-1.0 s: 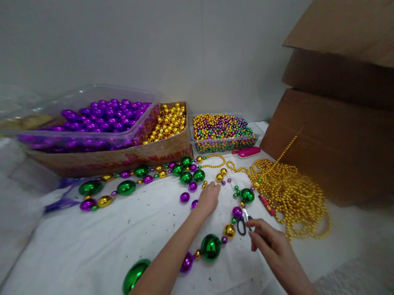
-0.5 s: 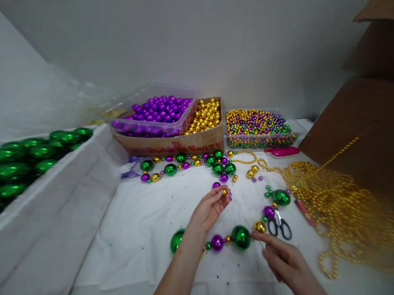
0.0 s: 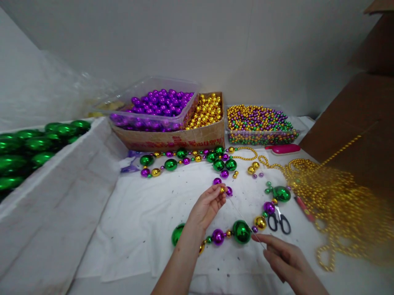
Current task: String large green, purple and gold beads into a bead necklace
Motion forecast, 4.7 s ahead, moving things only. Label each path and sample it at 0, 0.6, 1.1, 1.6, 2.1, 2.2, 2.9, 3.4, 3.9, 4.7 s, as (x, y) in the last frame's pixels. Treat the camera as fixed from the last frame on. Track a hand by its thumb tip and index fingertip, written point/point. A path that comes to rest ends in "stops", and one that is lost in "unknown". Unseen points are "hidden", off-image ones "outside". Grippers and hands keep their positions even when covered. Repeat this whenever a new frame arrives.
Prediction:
long thin beading needle: (247, 228) (243, 197) (259, 208) (254, 207) (250, 228) (249, 229) (248, 226) (255, 216) (252, 217) (251, 219)
small gold bead: (222, 190) (251, 216) (265, 226) (267, 234) (262, 249) (262, 249) (259, 244) (268, 238) (265, 239) (263, 238)
large purple bead: (229, 192) (229, 192) (231, 191) (234, 191) (224, 188) (224, 188) (229, 192) (243, 191) (240, 192) (237, 194)
left hand: (221, 190)/(223, 186) (246, 210)/(245, 204) (232, 201)/(235, 185) (234, 188)/(235, 189) (219, 183)/(229, 189) (218, 183)/(229, 189) (224, 187)/(233, 193) (240, 185)/(247, 189) (234, 184)/(243, 191) (233, 188)/(240, 194)
right hand: (263, 247)/(251, 237) (254, 226)/(254, 231) (267, 237)/(267, 237) (270, 239)/(263, 227) (263, 253)/(254, 240) (263, 254)/(253, 242) (258, 249)/(251, 237) (269, 244)/(261, 231) (267, 245)/(258, 230) (265, 244)/(258, 231)

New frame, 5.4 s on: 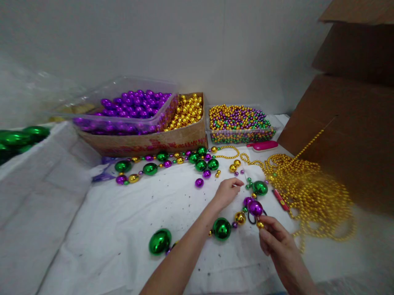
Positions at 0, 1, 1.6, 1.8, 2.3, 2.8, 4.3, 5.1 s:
long thin beading needle: (250, 190) (216, 217) (213, 199) (215, 203) (199, 187) (235, 188) (215, 236) (216, 234)
small gold bead: (260, 225) (239, 247) (233, 232) (233, 229) (234, 220) (236, 212) stops
large purple bead: (255, 208) (230, 232) (227, 218) (228, 217) (225, 210) (230, 217) stops
small green bead: hidden (201, 192) (215, 204) (218, 207) (220, 206) (219, 221) hidden hidden
large gold bead: (233, 169) (233, 169) (233, 169) (233, 169) (233, 169) (233, 169) (195, 197) (196, 196)
left hand: (239, 190)/(244, 187) (199, 192)/(203, 191) (213, 202)/(216, 201) (217, 203)/(218, 206) (199, 184)/(200, 184) (221, 180)/(223, 178) (188, 198)/(193, 194) (189, 197)/(195, 194)
right hand: (261, 230)/(258, 221) (235, 254)/(232, 246) (230, 238)/(228, 230) (231, 233)/(232, 222) (236, 206)/(236, 192) (243, 201)/(241, 206) (229, 271)/(226, 265) (232, 266)/(229, 264)

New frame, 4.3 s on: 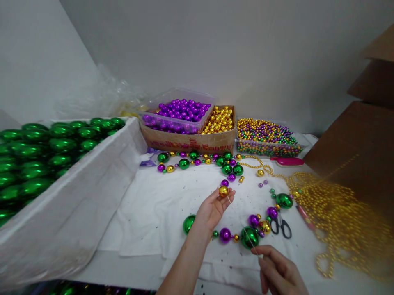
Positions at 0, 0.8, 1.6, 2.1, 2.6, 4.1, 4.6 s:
long thin beading needle: (244, 226) (244, 225) (253, 200) (273, 194) (270, 194) (248, 204) (249, 204)
large gold bead: (223, 192) (225, 191) (259, 219) (274, 217) (273, 213) (258, 222) (258, 223)
left hand: (220, 189)/(225, 188) (221, 189)/(227, 188) (239, 198)/(244, 196) (242, 179)/(244, 181) (238, 180)/(245, 180) (237, 181)/(239, 183) (237, 179)/(239, 183)
right hand: (259, 255)/(251, 255) (261, 253)/(254, 256) (262, 229)/(260, 235) (278, 226)/(274, 229) (276, 221)/(273, 226) (264, 232)/(263, 240) (264, 231)/(262, 240)

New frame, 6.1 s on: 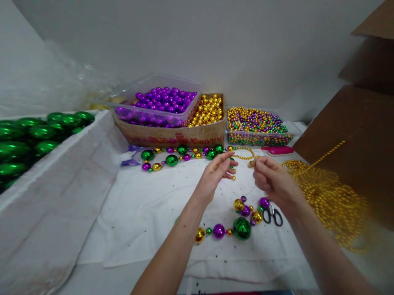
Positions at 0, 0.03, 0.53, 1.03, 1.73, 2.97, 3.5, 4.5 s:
long thin beading needle: (245, 152) (254, 143) outside (301, 142) (257, 188) (235, 211) (234, 213) hidden
large purple bead: (246, 211) (246, 211) (242, 207) (220, 207) (189, 207) stops
large gold bead: (238, 206) (243, 204) (250, 156) (242, 184) (244, 199) stops
small purple bead: (243, 199) (248, 198) (254, 146) (252, 181) (246, 208) stops
large green bead: (229, 162) (229, 162) (229, 162) (229, 162) (230, 162) (212, 185) (212, 185) (232, 196)
left hand: (231, 164)/(236, 158) (234, 168)/(238, 162) (256, 204)/(254, 202) (187, 198)/(185, 199) (236, 164)/(234, 158) (205, 181)/(211, 180) (209, 185)/(209, 180) (235, 205)/(220, 176)
right hand: (256, 163)/(254, 167) (260, 158)/(258, 162) (322, 53)/(306, 58) (302, 160)/(299, 164) (265, 206)/(259, 203) (250, 227)/(245, 234) (250, 227)/(245, 235) unknown

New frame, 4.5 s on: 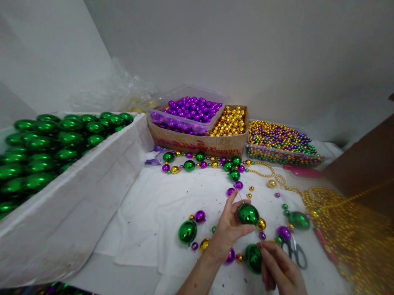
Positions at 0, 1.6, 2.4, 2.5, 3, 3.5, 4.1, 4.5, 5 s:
long thin beading needle: hidden (303, 151) (358, 176) (332, 182) (285, 216) (269, 223) (269, 226) (267, 221) (266, 227)
large green bead: (248, 216) (296, 220) (267, 221) stops
small gold bead: (250, 196) (250, 196) (250, 196) (251, 196) (255, 194) (248, 193) (248, 193) (258, 202) (257, 209)
left hand: (254, 229)/(239, 192) outside (250, 196)/(257, 195) (251, 198)/(259, 198) (254, 191)/(256, 191) (247, 191)/(247, 192) (247, 192)/(248, 194) (243, 192)/(243, 194) (236, 190)/(236, 186)

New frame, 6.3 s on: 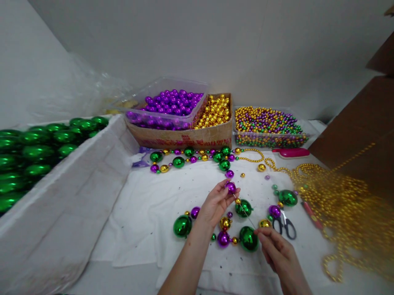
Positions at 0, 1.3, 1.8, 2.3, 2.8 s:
long thin beading needle: (247, 216) (257, 168) hidden hidden hidden
small gold bead: (238, 202) (256, 203) (256, 203) (256, 203) hidden
large purple bead: (231, 188) (259, 186) (267, 202) (251, 214) hidden
left hand: (229, 189)/(230, 181) (262, 165)/(271, 168) (270, 205)/(269, 185) (250, 196)/(254, 190) (278, 193)/(282, 192)
right hand: (259, 233)/(256, 234) (265, 189)/(262, 171) (305, 180)/(298, 181) (317, 199)/(308, 199) (304, 214)/(293, 206)

